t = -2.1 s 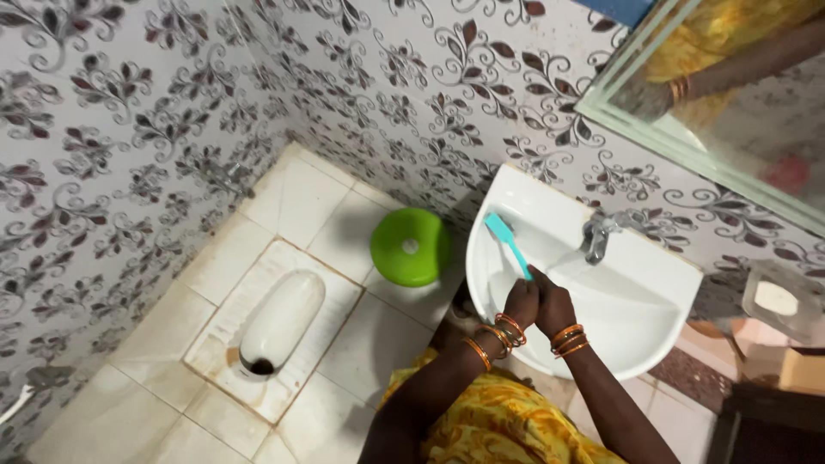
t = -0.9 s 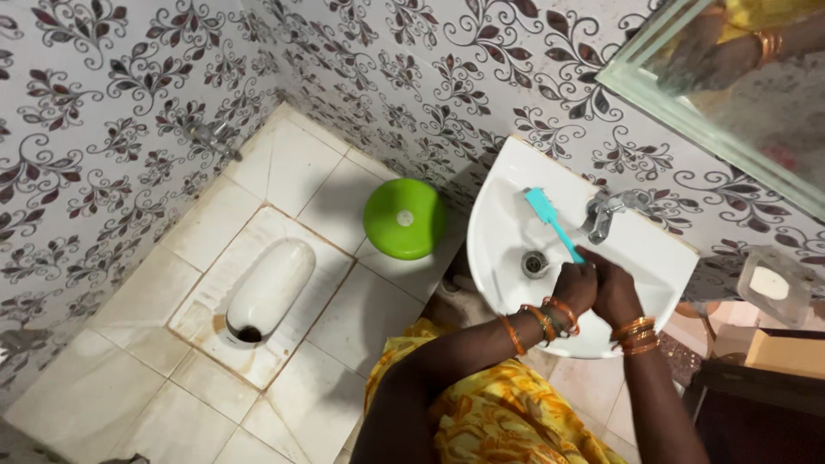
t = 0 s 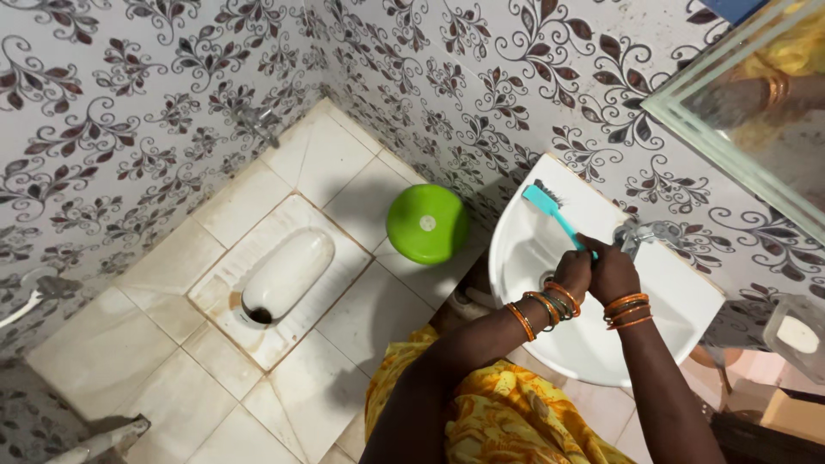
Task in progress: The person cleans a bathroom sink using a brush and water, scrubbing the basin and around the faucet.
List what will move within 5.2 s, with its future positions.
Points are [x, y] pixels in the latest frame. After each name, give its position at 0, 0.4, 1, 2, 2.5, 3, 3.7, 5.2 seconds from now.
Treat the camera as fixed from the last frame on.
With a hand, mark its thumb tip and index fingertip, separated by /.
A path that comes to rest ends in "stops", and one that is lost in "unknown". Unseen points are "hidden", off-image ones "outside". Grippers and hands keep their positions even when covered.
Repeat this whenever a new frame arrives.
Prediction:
turquoise scrub brush: [562, 222] [600, 267] [614, 298] [544, 247] [587, 306] [580, 305] [541, 275] [622, 350]
left hand: [588, 251]/[594, 262] [617, 311]/[619, 326] [668, 238]/[675, 231] [582, 277]/[577, 275] [590, 319]/[584, 315] [568, 347]/[572, 333] [532, 300]/[527, 302] [644, 371]/[636, 332]
right hand: [582, 259]/[578, 239] [609, 313]/[616, 291] [605, 328]/[613, 314] [546, 288]/[550, 284] [584, 319]/[588, 317] [573, 323]/[566, 322] [541, 317]/[541, 295] [617, 356]/[621, 340]

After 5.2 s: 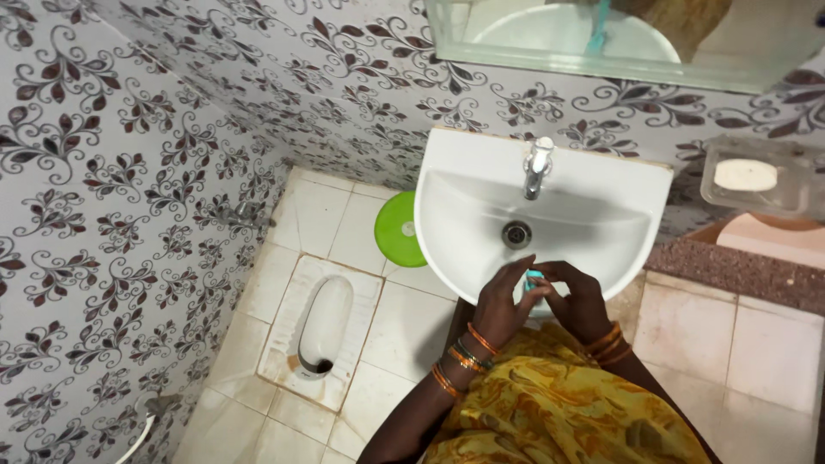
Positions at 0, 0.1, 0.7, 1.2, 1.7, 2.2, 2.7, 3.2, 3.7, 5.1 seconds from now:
turquoise scrub brush: [532, 280] [539, 275] [559, 272] [554, 280] [532, 282] [525, 276] [495, 262] [467, 240] [459, 238] [423, 217]
left hand: [546, 294]/[531, 258] [547, 286]/[541, 258] [573, 283]/[568, 264] [569, 280]/[564, 264] [546, 285]/[541, 270] [538, 282]/[532, 267] [494, 269]/[496, 254] [469, 260]/[471, 252] [452, 257]/[465, 247] [431, 273]/[427, 270]
right hand: [539, 286]/[538, 269] [541, 286]/[541, 270] [569, 285]/[571, 270] [567, 284]/[568, 268] [544, 289]/[545, 271] [532, 284]/[531, 269] [497, 270]/[496, 255] [470, 262]/[469, 247] [459, 260]/[457, 245] [433, 266]/[423, 239]

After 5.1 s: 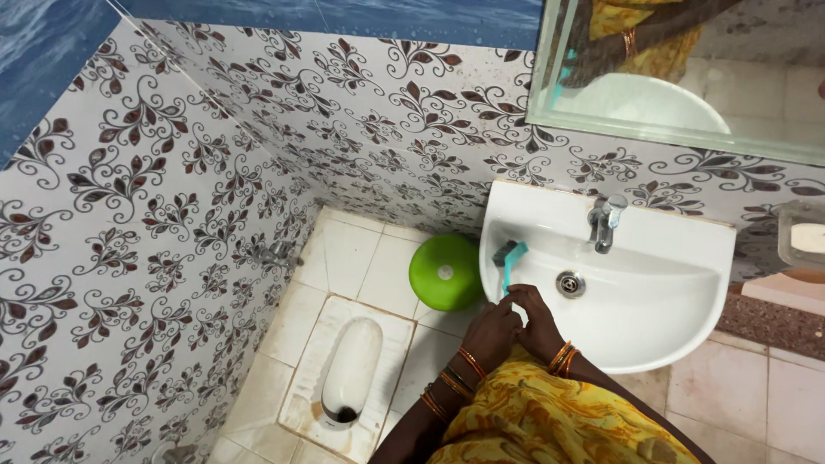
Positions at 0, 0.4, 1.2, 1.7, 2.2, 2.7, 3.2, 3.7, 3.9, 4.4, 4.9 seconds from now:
turquoise scrub brush: [507, 275] [507, 277] [523, 277] [571, 296] [569, 300] [557, 298] [615, 306] [635, 304] [617, 299] [639, 285] [638, 282]
left hand: [517, 333]/[515, 331] [512, 316]/[511, 304] [533, 314]/[524, 302] [555, 334]/[548, 327] [558, 323]/[555, 335] [547, 311]/[548, 329] [578, 322]/[574, 330] [584, 318]/[581, 328] [584, 309]/[581, 319] [603, 312]/[611, 306] [593, 301]/[596, 290]
right hand: [514, 325]/[507, 298] [508, 315]/[506, 283] [525, 311]/[517, 284] [553, 320]/[550, 313] [560, 329]/[549, 316] [559, 330]/[552, 305] [594, 340]/[590, 299] [598, 342]/[598, 300] [613, 334]/[616, 297] [624, 317]/[626, 294] [629, 321]/[630, 301]

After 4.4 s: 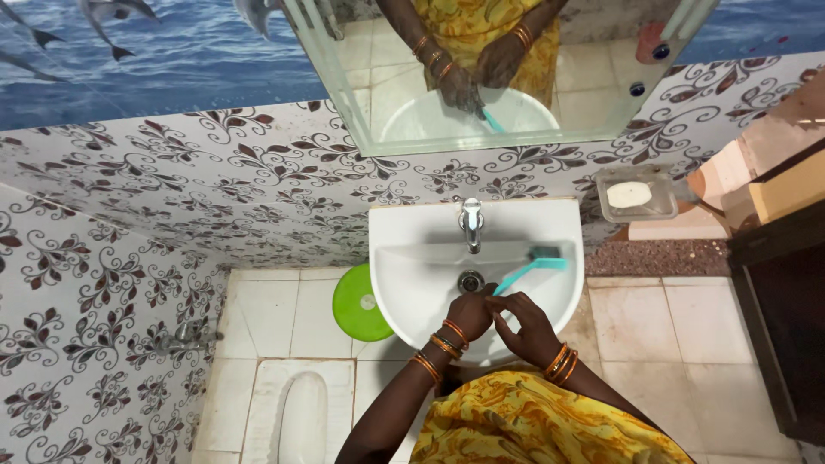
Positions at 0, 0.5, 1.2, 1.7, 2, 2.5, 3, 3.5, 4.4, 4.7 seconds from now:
turquoise scrub brush: [518, 273] [515, 272] [527, 268] [525, 272] [466, 285] [520, 274] [517, 274] [470, 286] [516, 254] [484, 245]
left hand: [496, 308]/[501, 299] [482, 301]/[484, 289] [487, 302]/[488, 288] [492, 304]/[497, 295] [452, 310]/[451, 300] [490, 304]/[492, 300] [485, 305]/[487, 290] [455, 307]/[455, 297] [487, 286]/[490, 285] [460, 273]/[468, 278]
right hand: [495, 316]/[490, 296] [503, 317]/[498, 299] [502, 315]/[496, 300] [502, 314]/[496, 301] [501, 316]/[495, 305] [502, 317]/[495, 304] [501, 319]/[494, 308] [503, 319]/[498, 309] [499, 328]/[495, 316] [501, 337]/[496, 327]

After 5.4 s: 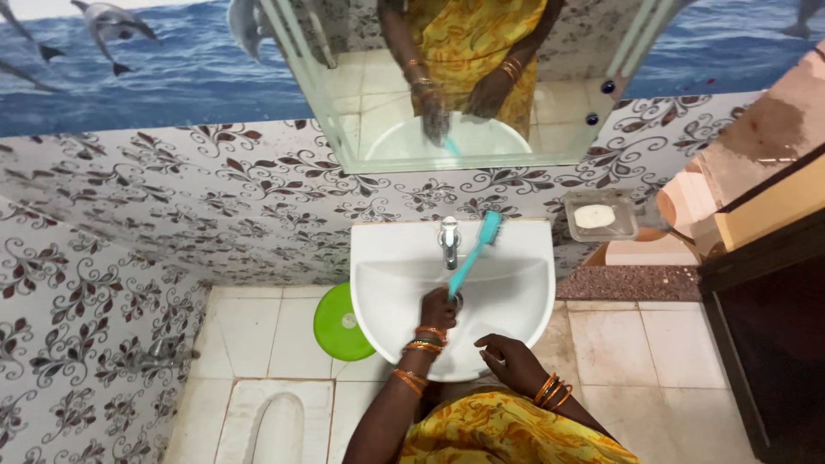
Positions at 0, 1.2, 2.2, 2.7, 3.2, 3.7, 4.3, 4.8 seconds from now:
turquoise scrub brush: [470, 259] [535, 280] [508, 285] [498, 297] [501, 298] [521, 281] [519, 269] [502, 273]
left hand: [449, 291]/[452, 297] [509, 318]/[521, 330] [522, 347]/[531, 358] [516, 328]/[526, 330] [524, 328]/[532, 339] [540, 315]/[548, 325] [544, 317]/[532, 318] [528, 320]/[520, 330]
right hand: [482, 354]/[479, 345] [519, 334]/[519, 319] [531, 321]/[527, 313] [520, 331]/[522, 314] [525, 332]/[523, 315] [539, 316]/[540, 294] [526, 315]/[530, 292] [514, 322]/[513, 299]

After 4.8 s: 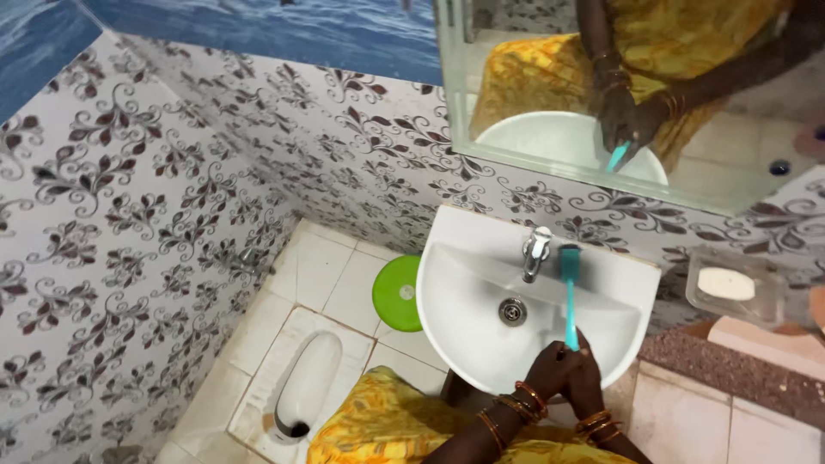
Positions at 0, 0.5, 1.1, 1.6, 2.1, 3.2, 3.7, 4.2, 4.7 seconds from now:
turquoise scrub brush: [570, 296] [529, 320] [499, 259] [454, 249] [456, 244] [483, 274] [540, 337] [482, 319] [515, 334]
left hand: [583, 354]/[570, 361] [546, 373]/[536, 379] [509, 303]/[511, 305] [476, 285]/[479, 289] [479, 280]/[482, 284] [507, 314]/[506, 310] [563, 371]/[557, 391] [499, 333]/[490, 327] [533, 360]/[533, 342]
right hand: [566, 351]/[573, 327] [531, 372]/[530, 356] [495, 311]/[508, 281] [466, 290]/[468, 265] [469, 285]/[466, 258] [491, 328]/[493, 295] [547, 375]/[545, 358] [497, 343]/[494, 331] [533, 345]/[535, 337]

